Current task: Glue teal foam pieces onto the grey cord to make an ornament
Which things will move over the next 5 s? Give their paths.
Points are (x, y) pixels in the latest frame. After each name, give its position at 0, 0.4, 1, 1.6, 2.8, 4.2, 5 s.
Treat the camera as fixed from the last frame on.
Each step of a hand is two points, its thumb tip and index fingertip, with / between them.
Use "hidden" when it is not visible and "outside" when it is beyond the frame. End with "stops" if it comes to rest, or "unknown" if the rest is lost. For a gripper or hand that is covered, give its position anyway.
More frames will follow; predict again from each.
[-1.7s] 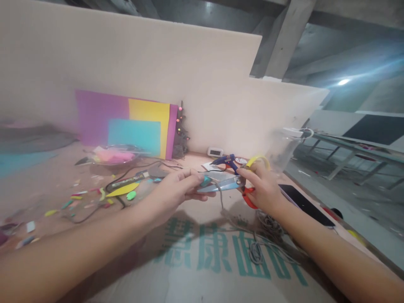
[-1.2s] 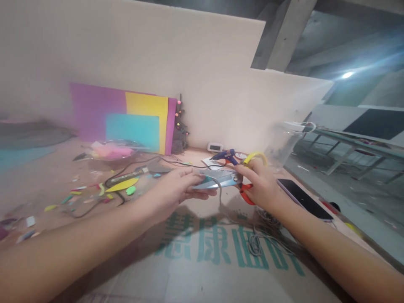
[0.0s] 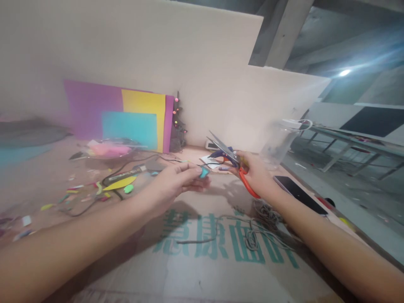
scissors with red and yellow handles: (238, 162) (228, 177) (223, 178) stops
teal foam piece: (205, 173) (206, 176) (205, 189) (206, 193) (206, 197) (207, 190) (203, 180)
left hand: (206, 169)/(205, 177) (205, 174)/(203, 178) (207, 188)/(200, 196) (207, 190)/(200, 198) (206, 192)/(203, 196) (205, 193)/(203, 188) (200, 176)/(195, 181)
right hand: (229, 171)/(232, 158) (228, 185)/(222, 170) (211, 191)/(211, 191) (210, 197)/(211, 195) (209, 195)/(208, 196) (214, 191)/(213, 191) (216, 189)/(211, 184)

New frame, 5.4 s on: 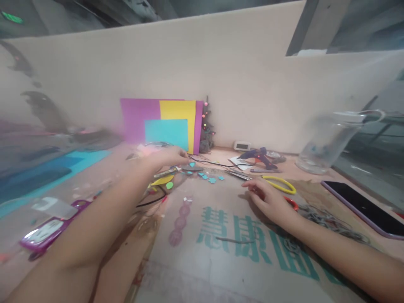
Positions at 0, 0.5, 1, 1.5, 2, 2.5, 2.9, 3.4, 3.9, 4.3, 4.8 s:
teal foam piece: (192, 165) (189, 174) stops
teal foam piece: (221, 178) (221, 178) (221, 178) (221, 178) (221, 178) (232, 186) (238, 194) stops
left hand: (189, 163)/(185, 166) (182, 172)/(178, 174) (197, 168)/(197, 169) (214, 179)/(217, 177) (222, 179)/(222, 179) (230, 184)/(231, 185) (235, 191)/(236, 195) (238, 195)/(241, 191) (236, 193)/(234, 199) (238, 191)/(234, 200) (237, 192)/(233, 197)
right hand: (251, 192)/(243, 187) (250, 192)/(242, 188) (248, 192)/(242, 188) (247, 194)/(241, 190) (245, 195)/(238, 191) (245, 196)/(238, 192) (242, 200)/(239, 200) (243, 194)/(242, 198) (245, 191)/(244, 201) (243, 194)/(244, 199) (239, 242)/(238, 232)

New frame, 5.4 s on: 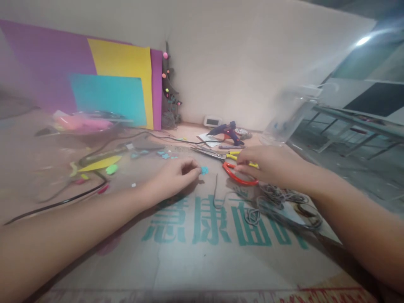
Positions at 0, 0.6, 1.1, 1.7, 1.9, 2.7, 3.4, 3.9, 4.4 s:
dark blue hot glue gun: (226, 130) (226, 130) (230, 123) (249, 124) (250, 144) (244, 174) stops
right hand: (239, 167)/(243, 171) (227, 138)/(230, 134) (230, 133)/(232, 133) (242, 136)/(238, 137) (242, 154)/(240, 154) (234, 179)/(234, 179) (230, 181)/(233, 182) stops

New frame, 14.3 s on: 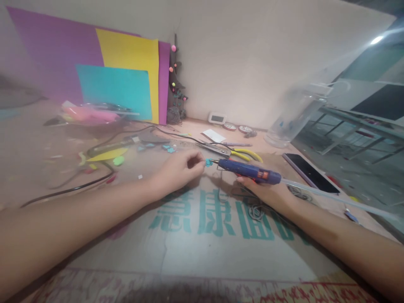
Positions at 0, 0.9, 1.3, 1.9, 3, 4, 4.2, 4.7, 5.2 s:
grey cord: (220, 195) (220, 195) (220, 195) (220, 195) (217, 180) (224, 173) (224, 173) (217, 174) (217, 175)
teal foam piece: (208, 162) (208, 161) (208, 162) (208, 162) (207, 162) (206, 161) (209, 161) (213, 165) (215, 168)
dark blue hot glue gun: (249, 171) (239, 113) (224, 125) (223, 126) (227, 126) stops
right hand: (236, 175)/(238, 170) (236, 122)/(236, 124) (223, 130)/(227, 133) (226, 134)/(227, 135) (224, 178)/(222, 181) (226, 174)/(225, 175) (226, 171)/(224, 176) (217, 173)/(219, 179) (215, 172)/(217, 176)

